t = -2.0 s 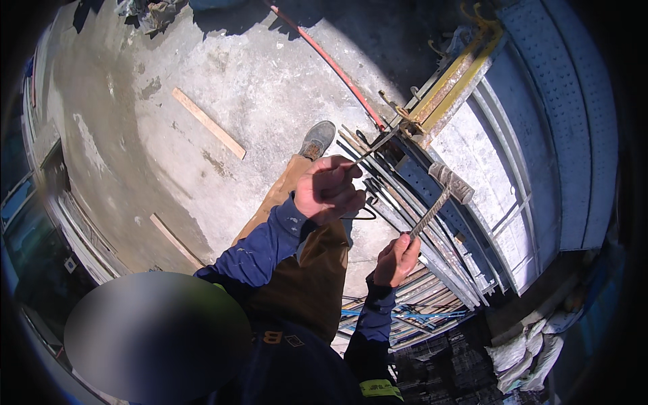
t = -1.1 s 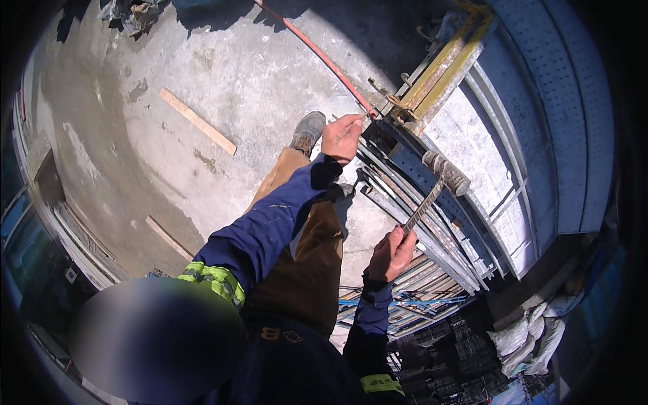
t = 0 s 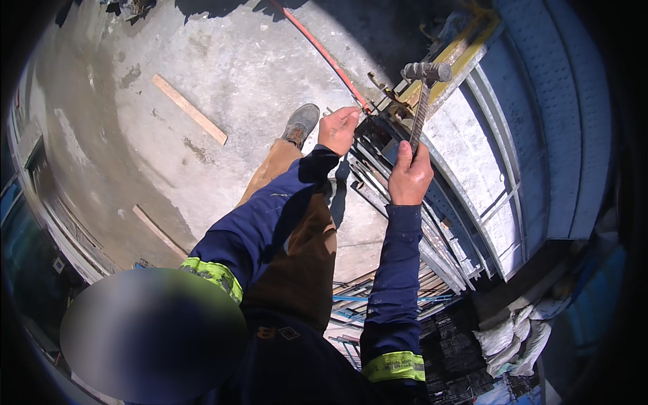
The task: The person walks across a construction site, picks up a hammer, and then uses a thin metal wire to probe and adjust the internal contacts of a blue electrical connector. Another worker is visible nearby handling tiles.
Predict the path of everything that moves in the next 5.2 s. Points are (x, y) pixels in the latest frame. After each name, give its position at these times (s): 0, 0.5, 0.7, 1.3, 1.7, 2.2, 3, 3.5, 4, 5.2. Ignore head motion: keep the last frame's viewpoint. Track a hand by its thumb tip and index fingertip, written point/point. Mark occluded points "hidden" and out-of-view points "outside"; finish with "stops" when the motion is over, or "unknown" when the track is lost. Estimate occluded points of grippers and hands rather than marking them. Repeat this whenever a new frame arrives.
hammer with rebar handle: (422, 99) (396, 111) (400, 127) (412, 206) (395, 202) (395, 202) (398, 245) (434, 275) (435, 289) hidden
thin bent metal wire: (362, 110) (363, 111) (348, 119) (363, 141) (384, 124) (391, 129) (337, 240) (363, 320) (319, 302) hidden
left hand: (356, 114)/(358, 111) (353, 116)/(355, 113) (340, 128)/(343, 126) (330, 162)/(343, 149) (366, 135)/(365, 128) (369, 149)/(377, 134) (343, 266)/(354, 255) (384, 322)/(396, 300) (356, 298)/(355, 299) unknown
right hand: (407, 142)/(412, 145) (390, 148)/(400, 154) (380, 165)/(384, 170) (385, 236)/(384, 242) (372, 236)/(370, 241) (368, 234)/(366, 239) (373, 260)/(363, 263) (392, 290)/(389, 290) (391, 302)/(388, 303) unknown

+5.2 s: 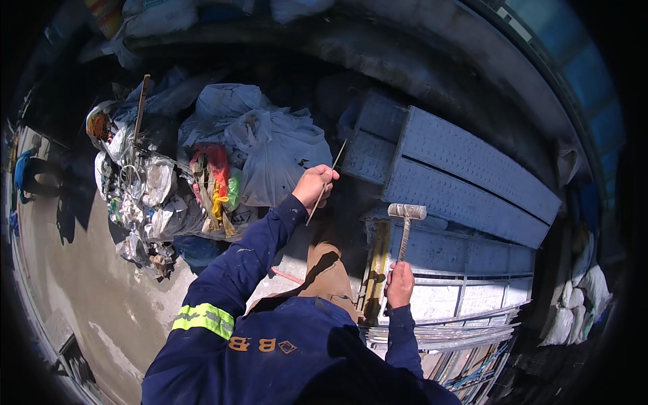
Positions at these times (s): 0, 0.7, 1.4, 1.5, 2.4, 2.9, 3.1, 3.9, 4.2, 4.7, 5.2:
hammer with rebar handle: (406, 230) (421, 37) (389, 58) (392, 55) (388, 60) (391, 56) (397, 50) (399, 80) (394, 84) (394, 83) (300, 99)
thin bent metal wire: (326, 184) (367, 90) (365, 90) (364, 91) (363, 89) (361, 88) (361, 88) (363, 42) (363, 38) (334, 42) (295, 162)
left hand: (332, 170)/(336, 177) (370, 77)/(374, 81) (371, 77)/(373, 81) (370, 77)/(372, 81) (369, 76)/(372, 80) (369, 75)/(371, 79) (369, 76)/(371, 80) (362, 41)/(366, 47) (359, 35)/(361, 39) (334, 40)/(337, 45) (289, 164)/(294, 172)
right hand: (399, 263)/(391, 271) (416, 55)/(417, 61) (395, 74)/(398, 63) (396, 74)/(399, 63) (394, 75)/(397, 64) (397, 71)/(400, 62) (397, 68)/(401, 59) (406, 95)/(409, 93) (400, 100)/(404, 98) (392, 101)/(399, 102) (308, 138)/(313, 134)

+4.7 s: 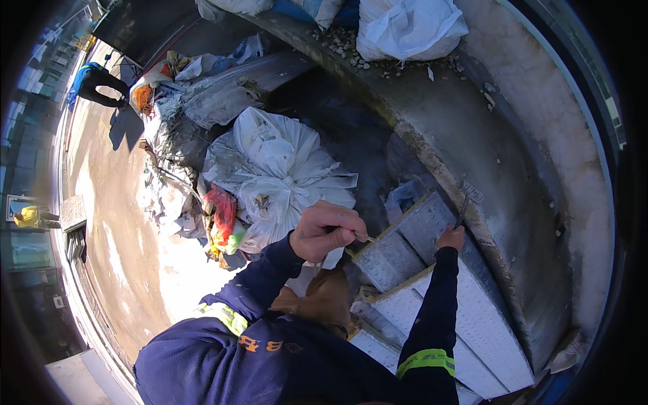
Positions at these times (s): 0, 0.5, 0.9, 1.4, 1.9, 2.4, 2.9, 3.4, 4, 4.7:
hammer with rebar handle: (466, 207) (299, 246) (172, 247) (141, 277) (161, 274) (145, 261) (135, 251) (123, 242) (101, 203) (94, 163)
thin bent metal wire: (354, 235) (267, 295) (195, 303) (173, 337) (106, 386) (94, 352) hidden hidden hidden (69, 203)
left hand: (352, 238)/(360, 237) (259, 298)/(263, 301) (194, 307)/(202, 311) (175, 343)/(179, 342) (107, 388)/(104, 384) (91, 352)/(92, 348) (175, 360)/(178, 361) (111, 328)/(114, 329) (80, 253)/(82, 254) (66, 206)/(67, 208)
right hand: (448, 228)/(455, 232) (286, 288)/(296, 282) (190, 290)/(194, 283) (165, 302)/(169, 292) (171, 284)/(177, 279) (186, 275)/(189, 272) (137, 258)/(141, 255) (124, 250)/(127, 248) (101, 207)/(101, 206) (94, 169)/(94, 170)

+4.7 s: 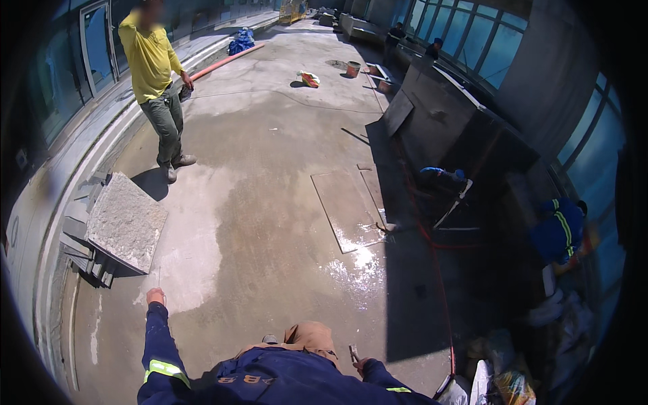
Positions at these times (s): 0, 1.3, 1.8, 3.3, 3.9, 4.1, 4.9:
hammer with rebar handle: (354, 355) hidden (365, 124) (390, 86) hidden hidden (447, 86)
thin bent metal wire: (165, 294) hidden (292, 107) (328, 73) (389, 65) (400, 70) (410, 74)
left hand: (150, 289)/(150, 291) (288, 111)/(289, 113) (285, 107)/(285, 109) (329, 74)/(327, 75) (387, 63)/(386, 64) (397, 70)/(396, 71) (409, 73)/(409, 74)
right hand: (344, 362)/(351, 370) (363, 188)/(367, 192) (362, 138)/(364, 140) (385, 92)/(387, 96) (395, 87)/(395, 90) (401, 92)/(401, 95) (446, 91)/(447, 93)

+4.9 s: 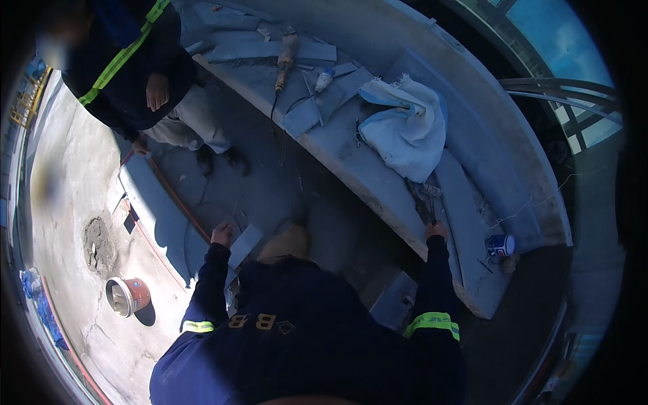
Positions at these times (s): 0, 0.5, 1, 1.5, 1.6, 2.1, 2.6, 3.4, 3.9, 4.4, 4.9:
thin bent metal wire: (232, 220) (347, 122) (377, 123) (434, 105) (429, 106) (371, 116) (335, 98) (337, 107) (337, 111) (340, 110) (340, 122)
blue and white electrical connector: (324, 80) (324, 80) (324, 80) (316, 86) (319, 83) (318, 118) (318, 127) (320, 126) (317, 132) (323, 134) (324, 139)
left hand: (227, 228)/(230, 228) (346, 118)/(352, 120) (374, 110)/(377, 108) (326, 93)/(311, 84) (330, 91)/(316, 80) (328, 122)/(325, 100) (324, 122)/(314, 105) (322, 129)/(318, 106) (323, 134)/(318, 112) (329, 138)/(327, 115) (334, 146)/(337, 125)
right hand: (426, 224)/(432, 224) (368, 159)/(379, 150) (375, 121)/(367, 120) (442, 107)/(436, 110) (439, 108)/(433, 112) (392, 115)/(391, 117) (352, 98)/(347, 94) (357, 111)/(351, 106) (361, 115)/(347, 108) (370, 115)/(354, 107) (360, 128)/(355, 123)

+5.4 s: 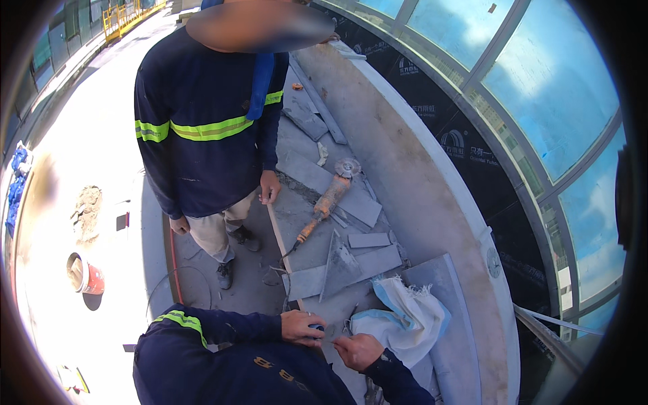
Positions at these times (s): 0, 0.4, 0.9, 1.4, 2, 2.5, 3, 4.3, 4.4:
thin bent metal wire: (330, 340) (346, 348) (353, 377) (351, 380) (334, 393) (347, 377) (346, 381) (365, 372) (362, 364)
blue and white electrical connector: (315, 328) (308, 323) (321, 337) (316, 350) (322, 357) (323, 347) (325, 345) (332, 344) (332, 345)
left hand: (317, 345)/(321, 337) (313, 336)/(318, 329) (321, 346)/(328, 343) (323, 357)/(333, 344) (327, 363)/(337, 351) (322, 361)/(331, 355) (328, 354)/(337, 349) stops
right hand: (337, 348)/(337, 345) (364, 363)/(375, 335) (363, 364)/(344, 362) (340, 375)/(325, 365) (341, 383)/(340, 374) (356, 378)/(352, 356) (355, 364)/(353, 372) (365, 369)/(359, 365) (358, 375)/(355, 368)

